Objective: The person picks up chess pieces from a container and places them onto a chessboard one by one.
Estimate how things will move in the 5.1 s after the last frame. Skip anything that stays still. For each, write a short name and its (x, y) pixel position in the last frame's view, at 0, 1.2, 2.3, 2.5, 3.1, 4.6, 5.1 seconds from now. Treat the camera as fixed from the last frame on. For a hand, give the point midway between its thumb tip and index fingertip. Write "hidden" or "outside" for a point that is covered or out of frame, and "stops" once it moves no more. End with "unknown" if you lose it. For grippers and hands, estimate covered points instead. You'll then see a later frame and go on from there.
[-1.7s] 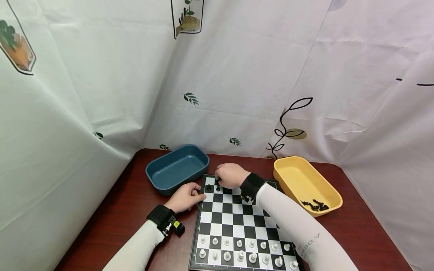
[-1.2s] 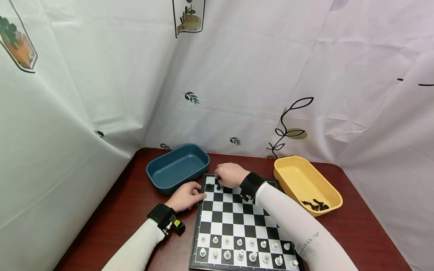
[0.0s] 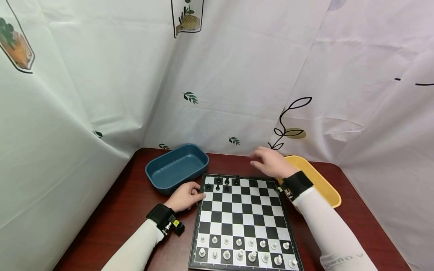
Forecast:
black chess pawn: hidden hidden hidden hidden (292, 185) (290, 171) (286, 169)
right hand: (252, 162) (293, 169) (285, 184) (289, 187) (296, 190) (293, 173) (289, 170)

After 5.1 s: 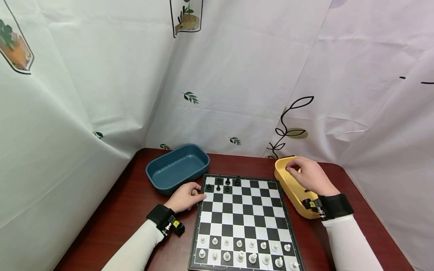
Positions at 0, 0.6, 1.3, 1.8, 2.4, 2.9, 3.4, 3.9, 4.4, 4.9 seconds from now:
black chess pawn: (288, 169) (262, 175) (240, 184) (236, 188) stops
right hand: (290, 170) (263, 174) (241, 187) (237, 190) (237, 192) (240, 190) (255, 182) (270, 177) (283, 174) (295, 172)

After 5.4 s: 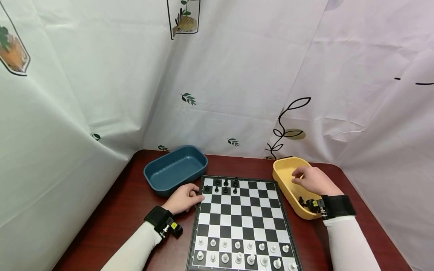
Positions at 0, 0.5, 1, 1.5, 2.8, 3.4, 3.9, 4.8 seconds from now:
black chess pawn: hidden hidden hidden (294, 191) (296, 184) (290, 171) (273, 173) (247, 189)
right hand: (296, 181) (296, 191) (296, 195) (298, 196) (295, 182) (292, 171) (274, 173) (247, 189)

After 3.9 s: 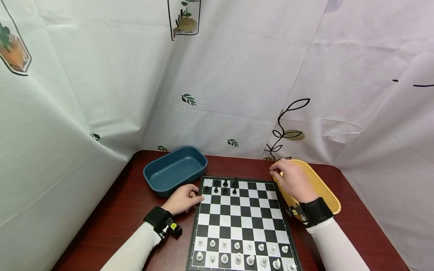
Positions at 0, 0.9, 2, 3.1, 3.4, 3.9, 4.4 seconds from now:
black chess pawn: (273, 174) (247, 189) (244, 192) stops
right hand: (274, 174) (247, 189) (244, 193) (257, 181) (273, 172) (291, 165) (293, 169)

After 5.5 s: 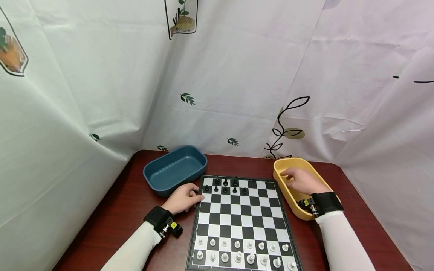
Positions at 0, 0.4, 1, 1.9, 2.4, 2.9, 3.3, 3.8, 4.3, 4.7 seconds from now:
black chess rook: hidden hidden (287, 184) (288, 184) (288, 178) (287, 170) (281, 168) (262, 168) (238, 169) (223, 170)
right hand: (286, 181) (287, 186) (289, 189) (291, 189) (291, 181) (291, 172) (284, 169) (266, 170) (240, 170) (224, 172)

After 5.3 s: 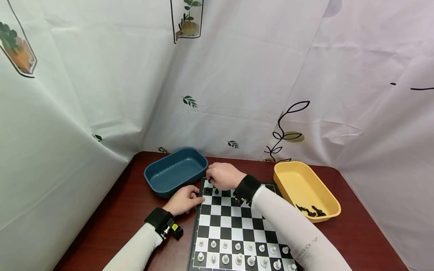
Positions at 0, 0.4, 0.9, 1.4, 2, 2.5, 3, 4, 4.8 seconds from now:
right hand: (210, 182) (209, 184) (208, 185) (209, 182) (225, 174) (247, 168) (271, 170) (297, 185) (297, 198)

